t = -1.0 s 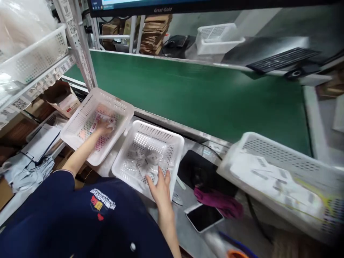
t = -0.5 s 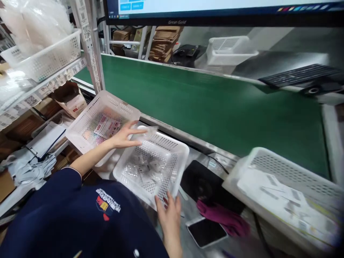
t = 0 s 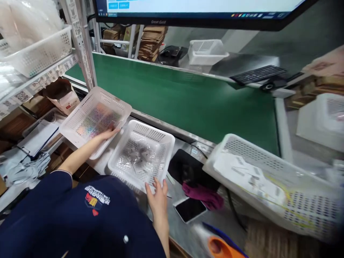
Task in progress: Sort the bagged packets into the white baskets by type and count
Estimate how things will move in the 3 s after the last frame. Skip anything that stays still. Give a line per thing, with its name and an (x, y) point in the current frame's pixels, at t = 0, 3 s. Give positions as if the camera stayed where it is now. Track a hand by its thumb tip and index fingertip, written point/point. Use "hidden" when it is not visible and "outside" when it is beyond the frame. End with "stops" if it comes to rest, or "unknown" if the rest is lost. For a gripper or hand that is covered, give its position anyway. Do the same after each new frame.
white perforated basket of clear packets: (141, 156) (141, 166)
left hand: (118, 131)/(117, 127) (103, 163)/(106, 147)

